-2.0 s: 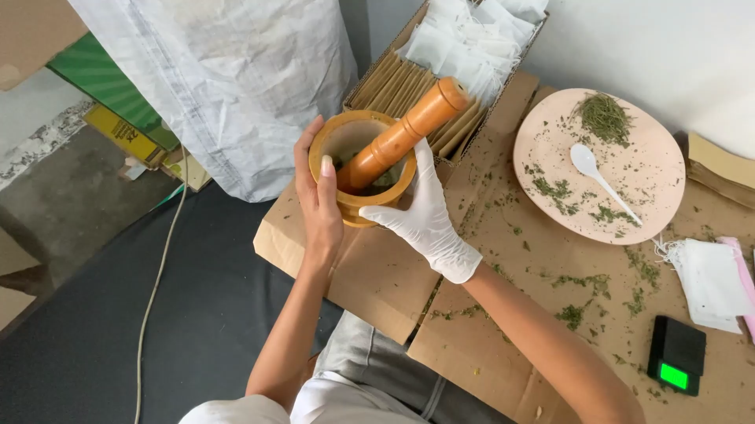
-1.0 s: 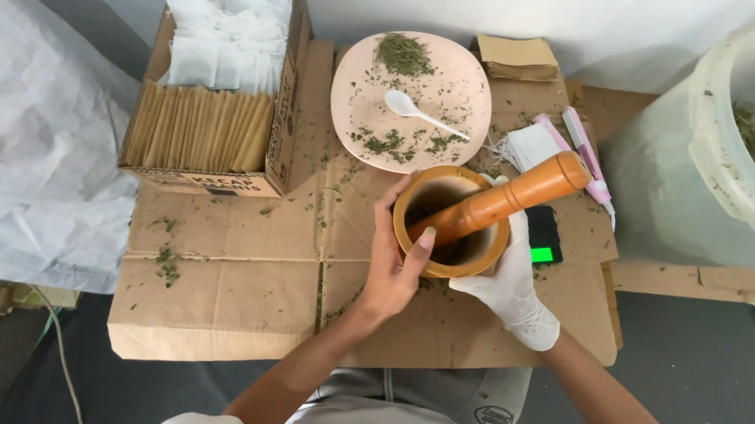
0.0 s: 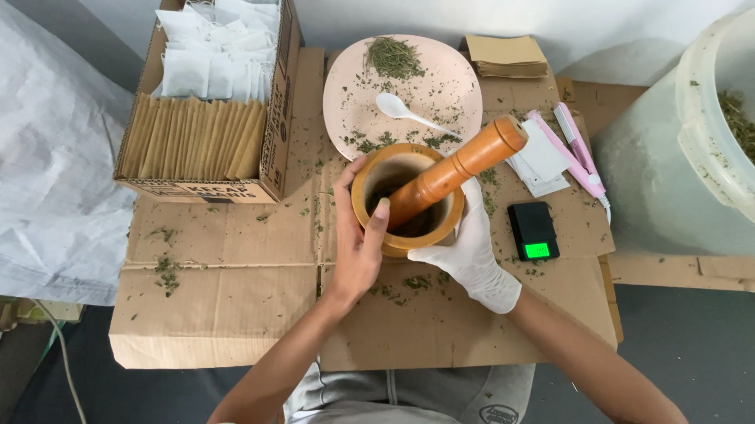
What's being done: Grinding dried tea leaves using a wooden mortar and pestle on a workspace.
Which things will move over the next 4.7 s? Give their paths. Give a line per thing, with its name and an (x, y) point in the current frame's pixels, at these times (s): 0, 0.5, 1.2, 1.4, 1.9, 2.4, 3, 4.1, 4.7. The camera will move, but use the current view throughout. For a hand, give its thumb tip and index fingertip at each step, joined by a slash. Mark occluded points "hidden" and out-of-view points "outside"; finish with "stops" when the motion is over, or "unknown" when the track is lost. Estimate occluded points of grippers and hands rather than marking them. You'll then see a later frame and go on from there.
wooden mortar: (407, 200) (403, 174) (402, 172) (400, 183) stops
wooden pestle: (453, 172) (449, 142) (445, 140) (429, 154) stops
left hand: (381, 203)/(364, 157) (377, 174)/(357, 132) (370, 175)/(351, 122) (372, 183)/(338, 122) (589, 313)/(583, 309) outside (708, 161)/(690, 167) outside outside
right hand: (404, 254)/(451, 164) (400, 225)/(448, 135) (395, 218)/(446, 127) (415, 222)/(459, 130) (618, 215)/(583, 205) outside (709, 222)/(681, 193) (715, 190)/(702, 152) outside

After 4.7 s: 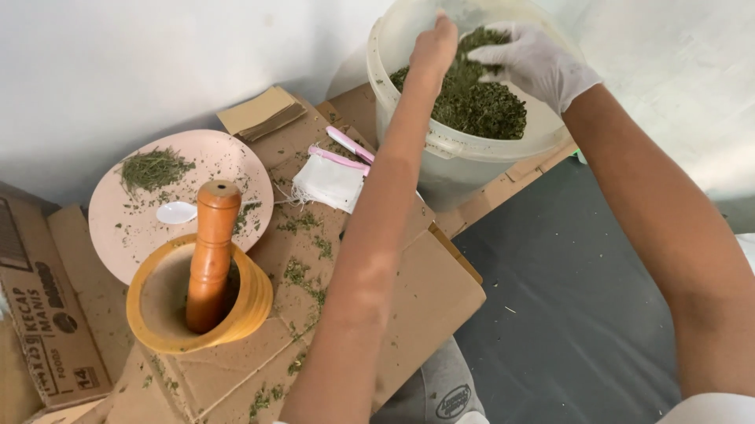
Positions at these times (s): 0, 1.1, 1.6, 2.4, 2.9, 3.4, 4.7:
handful of dried tea leaves: (479, 52) (467, 32) (431, 30) (131, 227) (161, 263) (173, 274) (165, 296)
left hand: (440, 17)/(435, 39) (415, 41)/(430, 43) (394, 2)/(400, 20) (70, 254)/(99, 210) (79, 277)/(127, 244) (92, 279)/(122, 241) (96, 277)/(123, 247)
right hand: (470, 59)/(464, 50) (465, 33)/(455, 18) (415, 15)/outside (94, 267)/(47, 250) (167, 269)/(122, 264) (181, 274)/(191, 269) (155, 260)/(149, 293)

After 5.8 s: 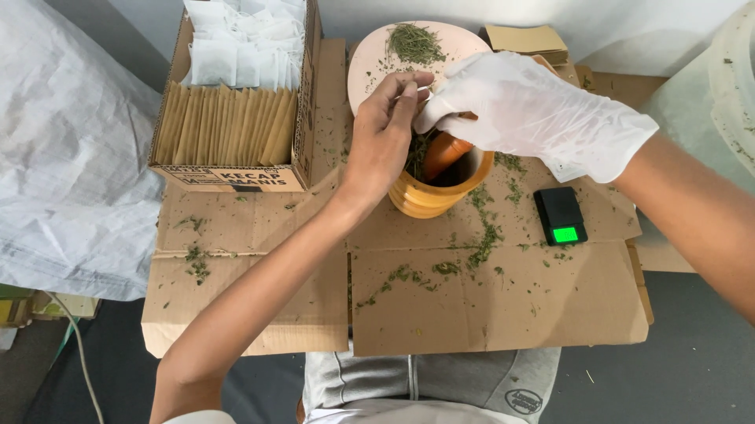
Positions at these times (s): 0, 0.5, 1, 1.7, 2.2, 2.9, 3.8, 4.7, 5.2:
right hand: (446, 121)/(429, 134) (649, 39)/(640, 38) outside/(750, 175) (725, 183)/(700, 186) (720, 188)/(699, 192) (729, 202)/(695, 197) outside outside outside

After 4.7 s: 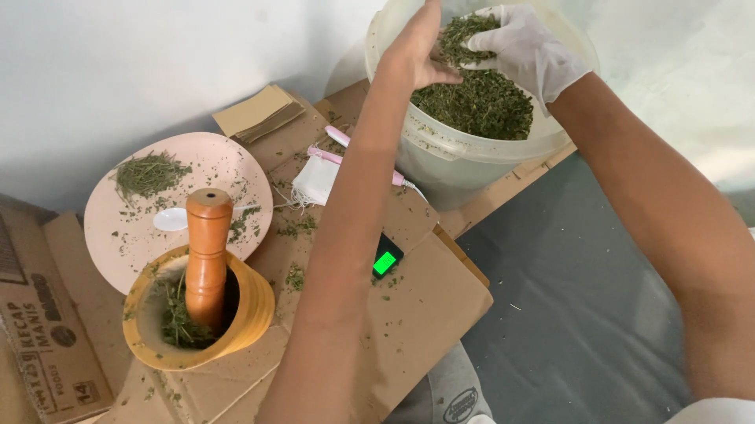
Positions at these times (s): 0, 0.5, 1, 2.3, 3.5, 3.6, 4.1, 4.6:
wooden mortar: (198, 307) (198, 307) (198, 307) (198, 307) (197, 304) (196, 301) (190, 300) (217, 288)
wooden pestle: (206, 258) (206, 258) (206, 258) (206, 258) (207, 233) (187, 236) (188, 257) (195, 260)
handful of dried tea leaves: (464, 40) (467, 25) (307, 64) (149, 284) hidden hidden hidden hidden
left hand: outside/(441, 4) outside/(473, 9) (190, 30)/(263, 35) (55, 323)/(86, 251) (153, 311)/(188, 298) (159, 308)/(187, 300) (212, 366)/(107, 267) (243, 343)/(138, 260)
right hand: (466, 42)/(457, 27) (466, 31)/(459, 4) (311, 70)/(305, 51) (174, 281)/(178, 261) (153, 237)/(152, 223) (130, 249)/(137, 240) (130, 276)/(152, 276) (127, 288)/(160, 283)

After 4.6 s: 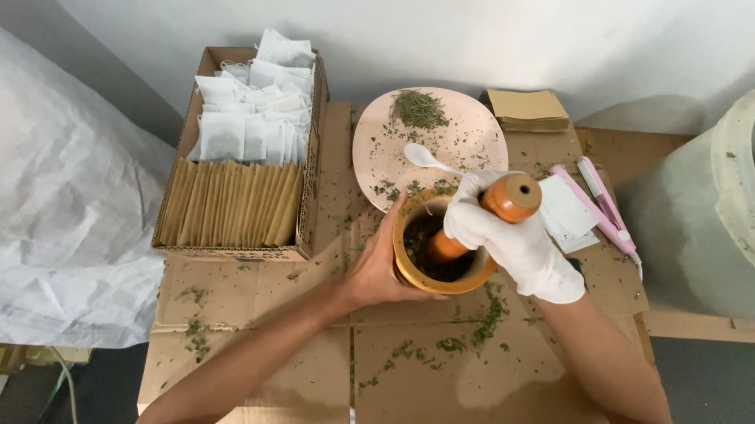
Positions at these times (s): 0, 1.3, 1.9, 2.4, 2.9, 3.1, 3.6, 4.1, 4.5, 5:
wooden mortar: (444, 243) (438, 266) (440, 260) stops
wooden pestle: (484, 219) (493, 243) (481, 241) (478, 248) (484, 246) (491, 246) (478, 258) (471, 254) (482, 250) (477, 247)
left hand: (444, 300)/(406, 183) (429, 323)/(428, 231) (424, 314)/(426, 223) (426, 312)/(425, 223) (424, 308)/(423, 229) stops
right hand: (447, 211)/(465, 222) (452, 239)/(467, 247) (468, 224)/(482, 236) (493, 195)/(500, 213) (500, 203)/(510, 220) (449, 247)/(461, 258) (497, 193)/(509, 212) (447, 235)/(466, 248) (441, 237)/(463, 252) (436, 234)/(453, 248)

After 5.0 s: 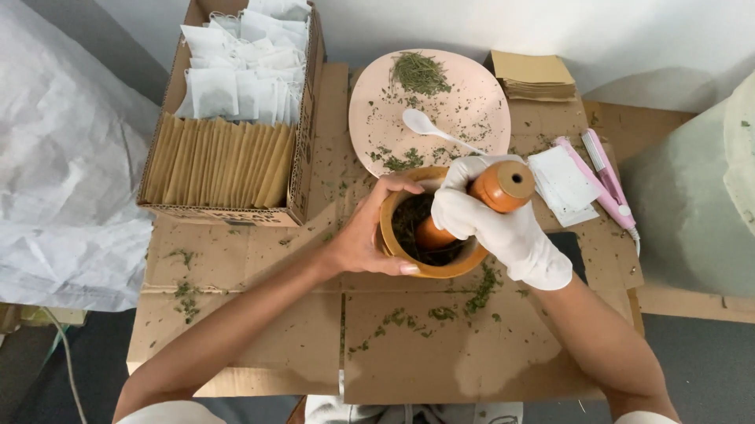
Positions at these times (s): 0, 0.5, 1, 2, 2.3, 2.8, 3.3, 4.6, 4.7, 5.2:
wooden pestle: (474, 207) (478, 210) (473, 217) (489, 213) (471, 216) (471, 216) (481, 213) (480, 212) (492, 213) (509, 205)
left hand: (418, 276)/(421, 193) (422, 275)/(423, 195) (419, 276)/(420, 195) (428, 275)/(427, 192) (426, 279)/(428, 192) (429, 275)/(430, 193) (422, 274)/(426, 194) (421, 273)/(426, 193) (421, 271)/(426, 190) (420, 294)/(423, 188)
right hand: (433, 193)/(449, 209) (437, 197)/(456, 217) (447, 208)/(466, 225) (438, 189)/(460, 207) (438, 196)/(457, 211) (421, 203)/(436, 219) (438, 205)/(460, 219) (440, 198)/(459, 215) (453, 201)/(471, 219) (456, 197)/(468, 208)

